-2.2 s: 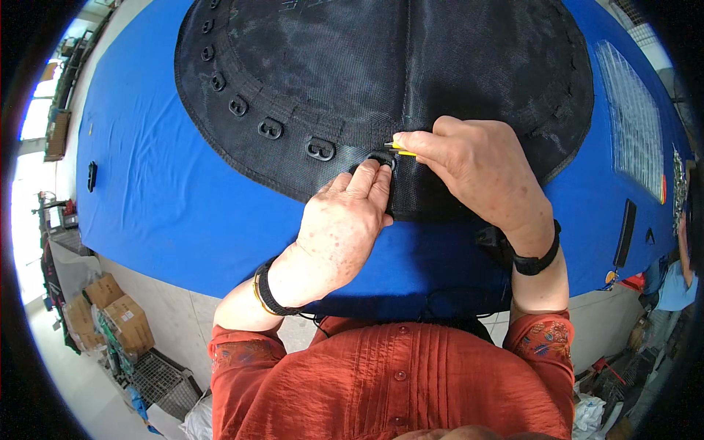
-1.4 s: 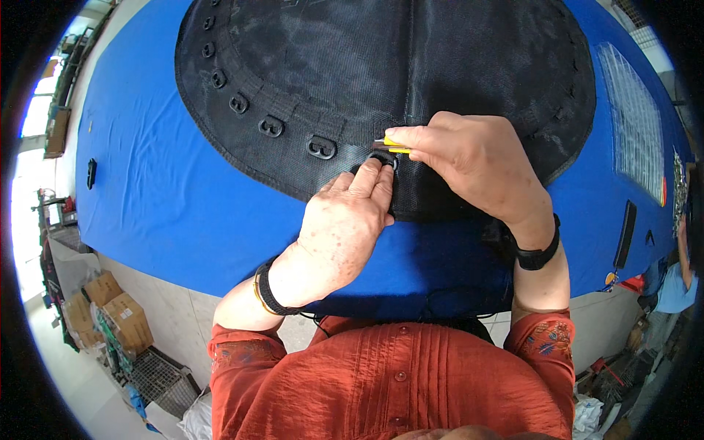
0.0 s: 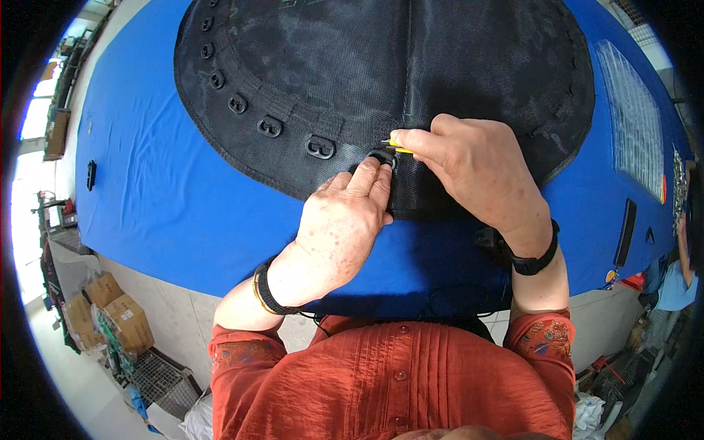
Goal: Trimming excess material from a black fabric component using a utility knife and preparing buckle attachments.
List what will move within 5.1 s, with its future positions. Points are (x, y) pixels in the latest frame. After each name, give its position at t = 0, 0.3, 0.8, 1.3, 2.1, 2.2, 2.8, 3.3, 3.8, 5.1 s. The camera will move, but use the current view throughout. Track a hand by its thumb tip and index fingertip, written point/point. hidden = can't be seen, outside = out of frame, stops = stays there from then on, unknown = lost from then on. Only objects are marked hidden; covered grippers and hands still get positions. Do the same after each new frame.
yellow utility knife: (406, 148) (408, 148) (411, 147) (410, 147) (411, 143) (417, 142) (428, 152) (431, 150) (432, 151) (436, 147)
left hand: (380, 219)/(386, 167) (380, 209)/(384, 168) (380, 207)/(382, 167) (373, 201)/(380, 170) (373, 206)/(383, 167) (374, 203)/(384, 168) (384, 209)/(378, 163) (394, 191)/(375, 153) (381, 189)/(376, 172) (387, 185)/(391, 166)
right hand: (426, 152)/(408, 140) (424, 150)/(415, 141) (421, 152)/(415, 137) (423, 153)/(417, 137) (419, 157)/(412, 136) (423, 152)/(418, 129) (422, 165)/(416, 137) (428, 166)/(419, 132) (430, 169)/(421, 132) (430, 164)/(422, 126)

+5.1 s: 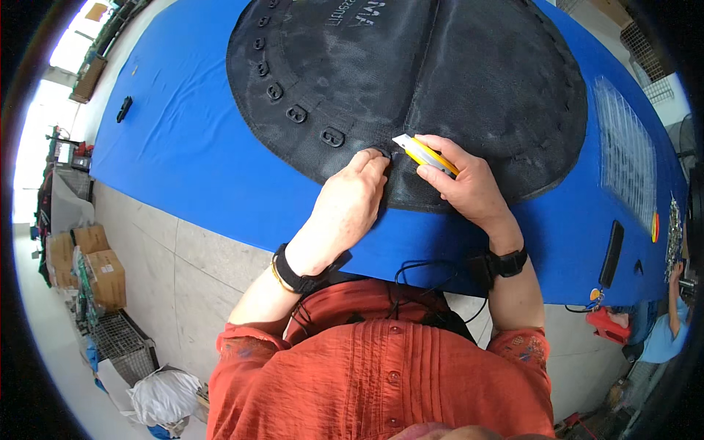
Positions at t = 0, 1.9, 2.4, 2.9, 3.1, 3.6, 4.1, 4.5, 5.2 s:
yellow utility knife: (429, 157) (413, 187) (403, 204) (395, 200) (398, 201) (392, 199) (395, 199) (391, 201) (398, 198)
round black trampoline mat with buckles: (418, 69) (417, 93) (402, 106) stops
left hand: (381, 180)/(388, 165) (359, 204)/(363, 192) (350, 234)/(360, 204) (368, 219)/(368, 204) stops
right hand: (421, 169)/(421, 139) (407, 201)/(399, 169) (404, 216)/(395, 187) (403, 218)/(395, 185) (406, 218)/(399, 185) (400, 218)/(392, 185) (405, 214)/(385, 186) (409, 215)/(389, 190) (410, 210)/(377, 186)

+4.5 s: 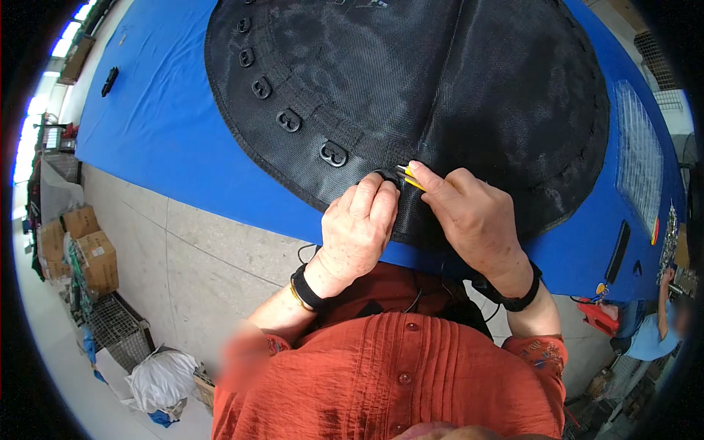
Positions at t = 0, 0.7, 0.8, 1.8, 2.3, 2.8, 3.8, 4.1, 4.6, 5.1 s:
right hand: (435, 196)/(416, 167) (437, 191)/(405, 162) (437, 191)/(404, 161) (426, 196)/(414, 164) (426, 197)/(420, 167) (422, 196)/(414, 166) (433, 192)/(411, 165) (426, 187)/(408, 163) (420, 193)/(411, 164) (421, 191)/(409, 164)

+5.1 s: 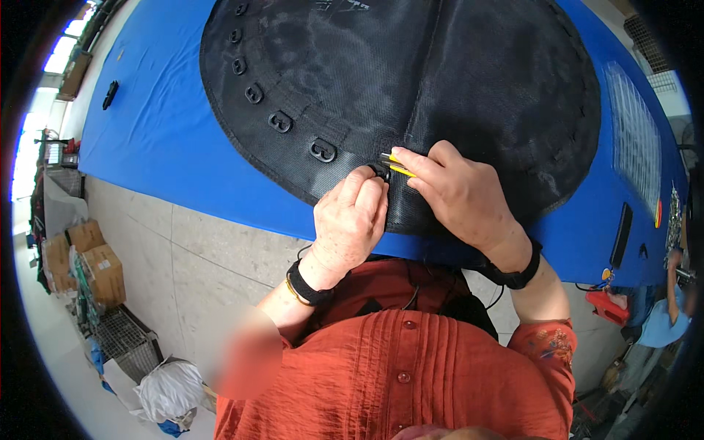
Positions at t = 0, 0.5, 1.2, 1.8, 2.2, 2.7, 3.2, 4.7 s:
yellow utility knife: (405, 166) (405, 167) (405, 167) (404, 167) (402, 164) (401, 164) (400, 165) (427, 143)
left hand: (380, 191)/(381, 183) (381, 190)/(382, 183) (380, 189)/(381, 181) (379, 189)/(379, 182) (378, 190)/(379, 183) (379, 189)/(379, 182) (379, 189)/(380, 182) (361, 196)/(371, 173)
right hand: (414, 183)/(400, 157) (418, 178)/(403, 155) (416, 183)/(402, 154) (413, 183)/(400, 154) (410, 183)/(400, 153) (409, 182)/(399, 151) (408, 181)/(399, 151) (426, 157)/(415, 124)

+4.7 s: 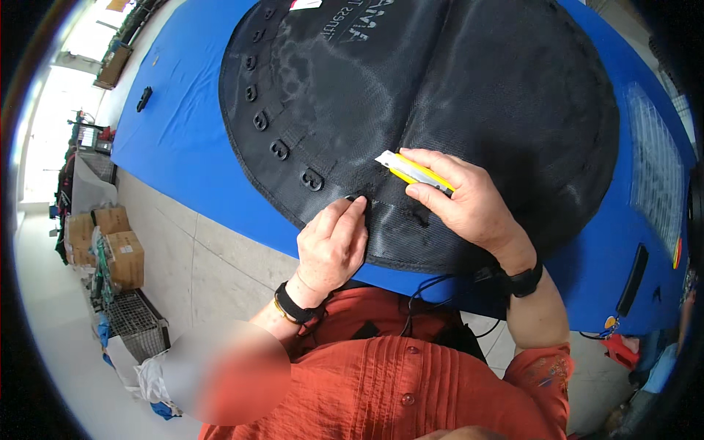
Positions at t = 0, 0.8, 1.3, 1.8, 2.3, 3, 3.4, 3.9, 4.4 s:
yellow utility knife: (417, 174) (423, 171) (424, 168) (427, 167) (427, 163) (412, 186) (393, 199) (389, 199) (385, 197)
left hand: (356, 221)/(364, 200) (346, 222)/(362, 200) (346, 222)/(358, 201) (354, 220)/(359, 200) (357, 214)/(361, 197) (369, 215)/(371, 200) stops
right hand: (414, 189)/(406, 155) (415, 186)/(411, 152) (414, 186)/(412, 154) (419, 184)/(415, 149) (422, 180)/(414, 143) (422, 196)/(409, 163) (412, 217)/(391, 182) (409, 217)/(387, 183) (404, 215)/(383, 184)

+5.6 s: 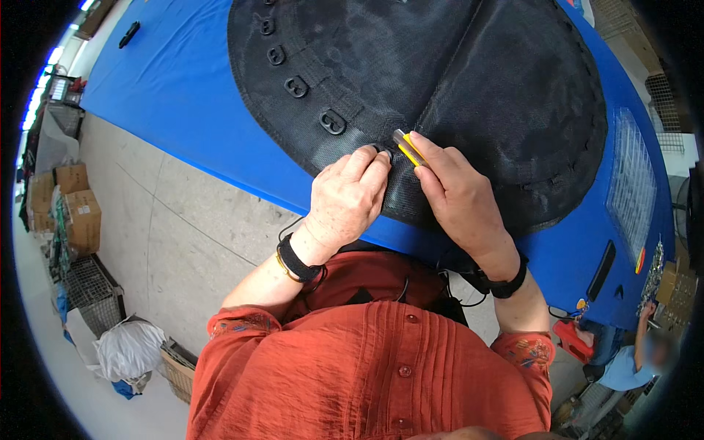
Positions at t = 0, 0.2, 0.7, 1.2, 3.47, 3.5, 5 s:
yellow utility knife: (412, 151) (409, 154) (402, 155) (411, 150) (433, 157) (433, 158) (438, 164)
right hand: (422, 170)/(416, 134) (421, 175)/(413, 139) (420, 174)/(406, 141) (426, 172)/(417, 134) (434, 167)/(430, 133) (435, 167)/(432, 134) (441, 186)/(444, 152)

